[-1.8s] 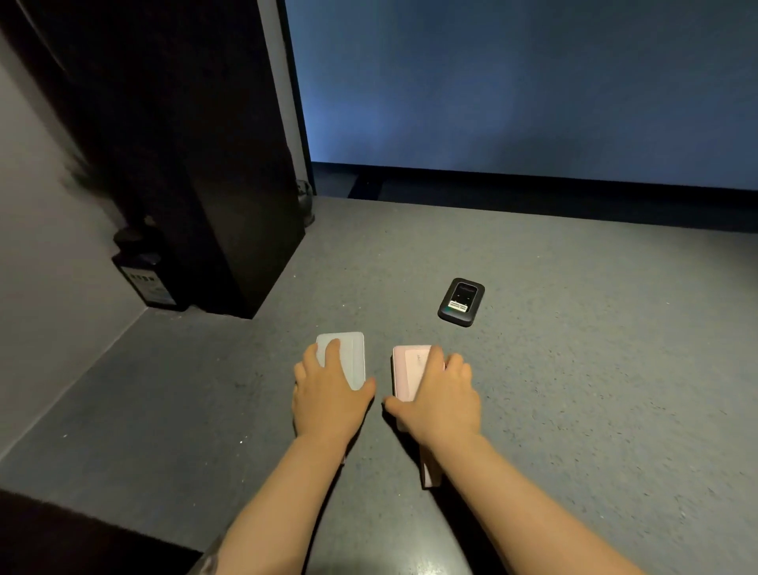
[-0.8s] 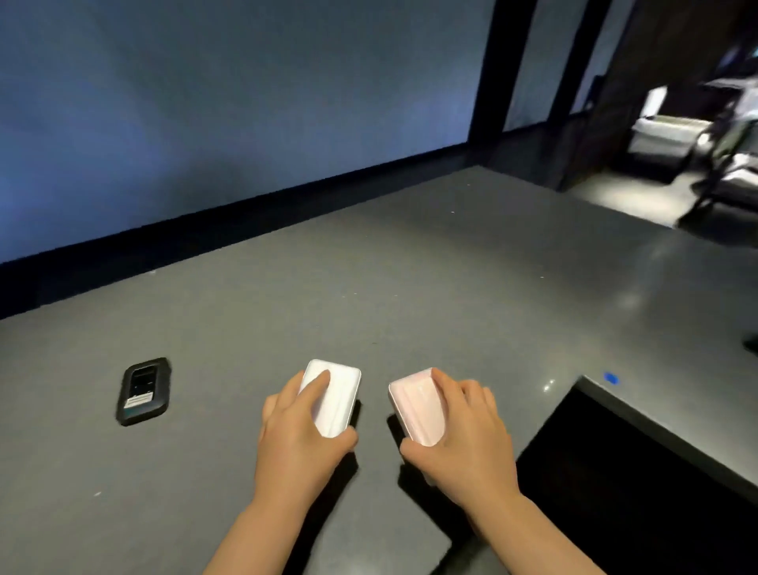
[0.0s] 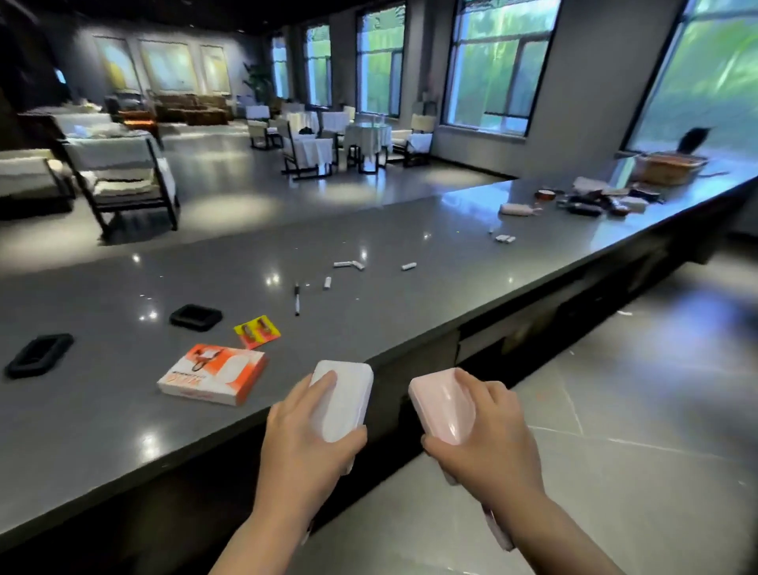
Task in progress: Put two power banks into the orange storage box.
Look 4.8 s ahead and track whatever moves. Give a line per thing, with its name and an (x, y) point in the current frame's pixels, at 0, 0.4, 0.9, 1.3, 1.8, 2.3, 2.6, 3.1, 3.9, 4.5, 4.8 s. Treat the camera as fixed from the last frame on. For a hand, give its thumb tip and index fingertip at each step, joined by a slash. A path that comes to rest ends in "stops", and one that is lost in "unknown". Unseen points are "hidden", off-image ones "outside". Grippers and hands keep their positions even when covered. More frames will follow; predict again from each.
white power bank: (335, 409) (520, 343) (636, 294) (722, 271) (742, 238) outside outside outside outside (712, 149) (684, 148)
pink power bank: (448, 414) (612, 373) (730, 337) outside outside outside outside outside outside (739, 147) (713, 139)
left hand: (358, 429)/(332, 367) (535, 361)/(519, 315) (648, 309)/(640, 278) (736, 282)/(727, 256) (752, 247)/(745, 228) outside outside outside outside (718, 153)/(709, 144) (689, 151)/(679, 142)
right hand: (424, 438)/(453, 363) (590, 381)/(625, 342) (702, 327)/(757, 309) outside outside outside outside outside outside (734, 152)/(732, 144) (704, 147)/(697, 139)

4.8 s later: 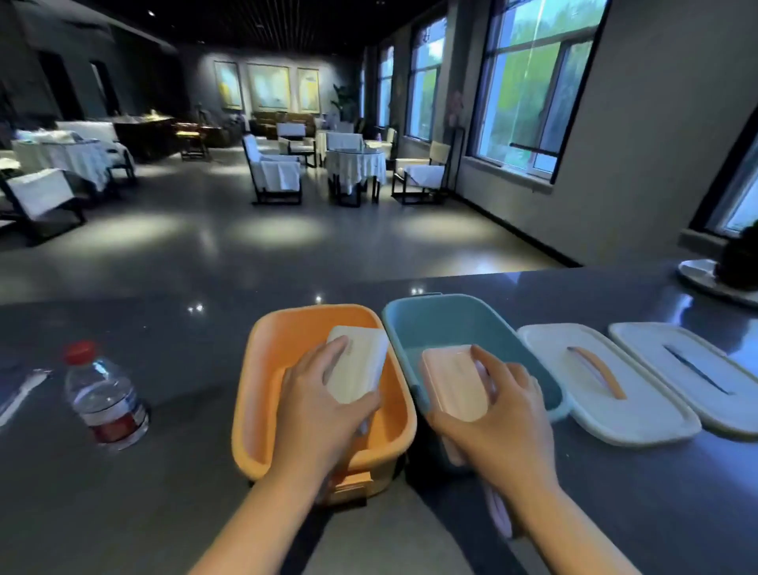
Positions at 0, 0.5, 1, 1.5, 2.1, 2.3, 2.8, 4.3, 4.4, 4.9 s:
white power bank: (352, 370) (289, 327) (248, 332) (244, 331) (292, 317) (301, 315) (304, 306) (281, 357) (267, 370) hidden
pink power bank: (458, 391) (383, 317) (303, 360) (294, 376) (305, 349) (305, 349) (305, 349) (305, 349) hidden hidden
left hand: (376, 395)/(346, 334) (312, 347)/(278, 304) (270, 353)/(247, 309) (268, 352)/(244, 306) (319, 337)/(287, 284) (300, 325)/(293, 321) (323, 341)/(303, 308) (219, 386)/(211, 365) (170, 419)/(158, 401) outside
right hand: (426, 411)/(469, 341) (365, 352)/(379, 289) (305, 390)/(299, 341) (309, 402)/(288, 362) (308, 297)/(306, 310) (320, 290)/(315, 304) (283, 300)/(319, 293) (277, 360)/(266, 340) (235, 382)/(224, 363) outside

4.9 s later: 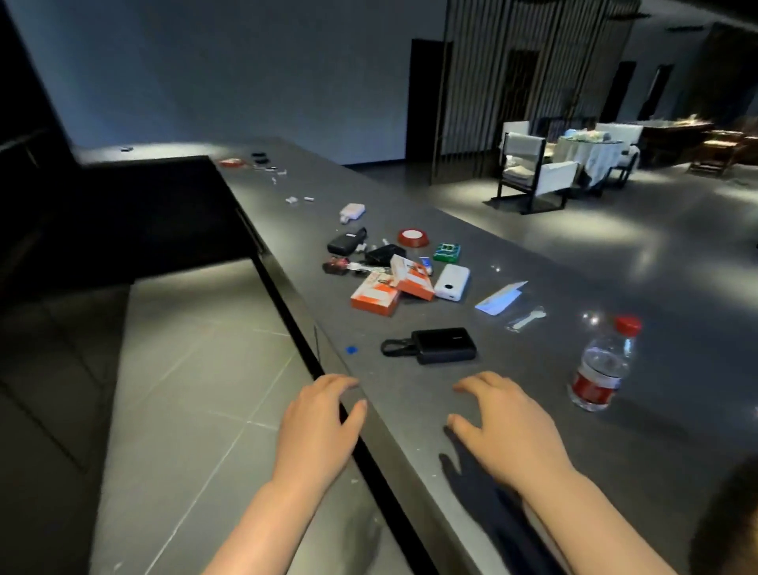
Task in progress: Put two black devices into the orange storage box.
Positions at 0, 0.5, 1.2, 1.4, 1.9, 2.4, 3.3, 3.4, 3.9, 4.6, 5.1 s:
left hand: (362, 397)/(360, 375) (240, 324)/(245, 312) (197, 237)/(199, 232) (179, 219)/(182, 214) (173, 187)/(176, 184) (168, 168)/(167, 166) (175, 151)/(176, 148) (180, 148)/(180, 146) (201, 145)/(204, 144) (238, 150)/(241, 149) (258, 154)/(262, 152)
right hand: (447, 408)/(447, 377) (291, 322)/(300, 304) (233, 236)/(235, 229) (213, 219)/(216, 212) (199, 189)/(202, 185) (189, 171)/(190, 167) (195, 154)/(198, 151) (199, 152)/(203, 150) (219, 148)/(223, 147) (253, 156)/(261, 153) (262, 160)/(271, 159)

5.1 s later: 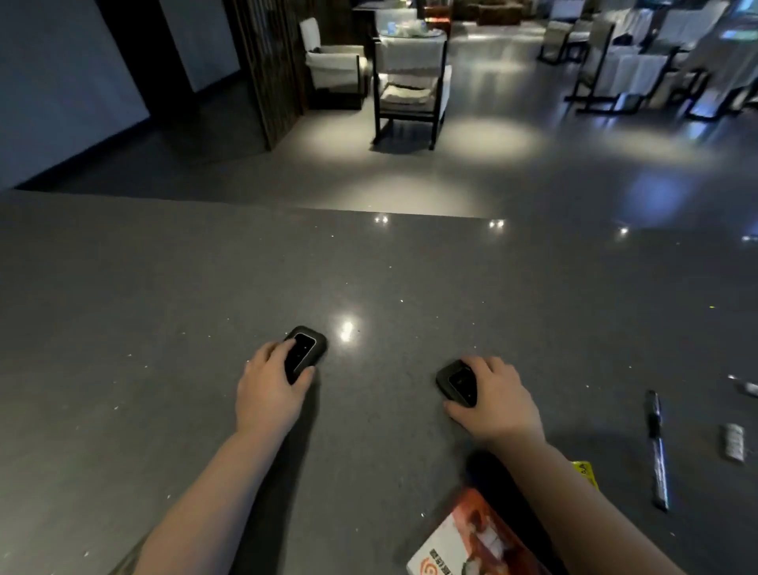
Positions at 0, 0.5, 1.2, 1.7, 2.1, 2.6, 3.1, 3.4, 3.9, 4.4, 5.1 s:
black pocket wifi device: (300, 353) (405, 357) hidden hidden hidden hidden hidden hidden hidden hidden hidden
black pocket wifi device: (462, 384) (513, 407) hidden hidden hidden hidden hidden hidden hidden hidden hidden
left hand: (309, 365)/(290, 340) (415, 370)/(409, 331) unknown
right hand: (444, 397)/(461, 357) (482, 417)/(511, 376) unknown

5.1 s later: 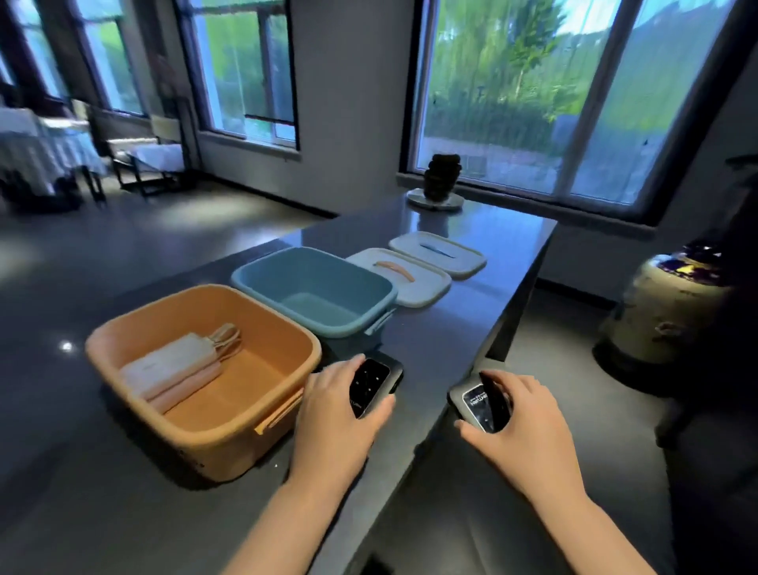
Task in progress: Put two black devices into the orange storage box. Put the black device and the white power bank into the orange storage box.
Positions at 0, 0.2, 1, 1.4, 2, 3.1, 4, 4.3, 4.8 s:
black pocket wifi device: (371, 384) (310, 338) (127, 332) (128, 354) (157, 330) (193, 314) (207, 415) stops
black pocket wifi device: (481, 404) (408, 343) (226, 342) (217, 426) (202, 437) (220, 407) hidden hidden hidden
left hand: (390, 395)/(363, 351) (331, 351)/(299, 317) (152, 353)/(97, 339) (148, 373)/(87, 360) (170, 352)/(117, 338) (195, 361)/(174, 337) (151, 385)/(124, 374) (156, 392)/(129, 375) (162, 397)/(133, 377)
right hand: (459, 429)/(477, 374) (393, 367)/(401, 318) (216, 368)/(208, 327) (185, 442)/(204, 407) (217, 427)/(192, 419) (185, 314)/(182, 312) (194, 427)/(205, 414) (217, 425)/(193, 415) (216, 418)/(176, 395)

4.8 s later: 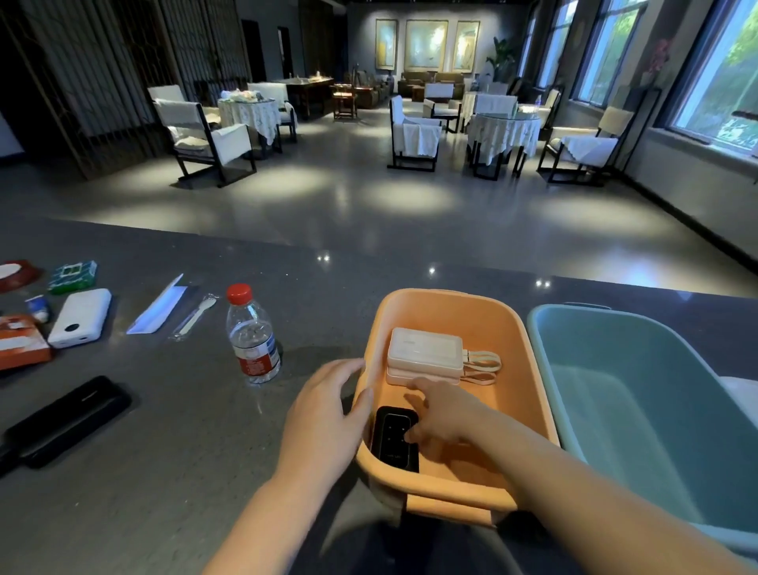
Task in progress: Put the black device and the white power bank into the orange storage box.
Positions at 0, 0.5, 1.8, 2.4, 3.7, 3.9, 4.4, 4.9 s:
left hand: (371, 387)/(369, 353) (113, 542)/(98, 505) unknown
right hand: (406, 434)/(403, 383) (204, 493)/(180, 440) outside outside outside outside outside outside

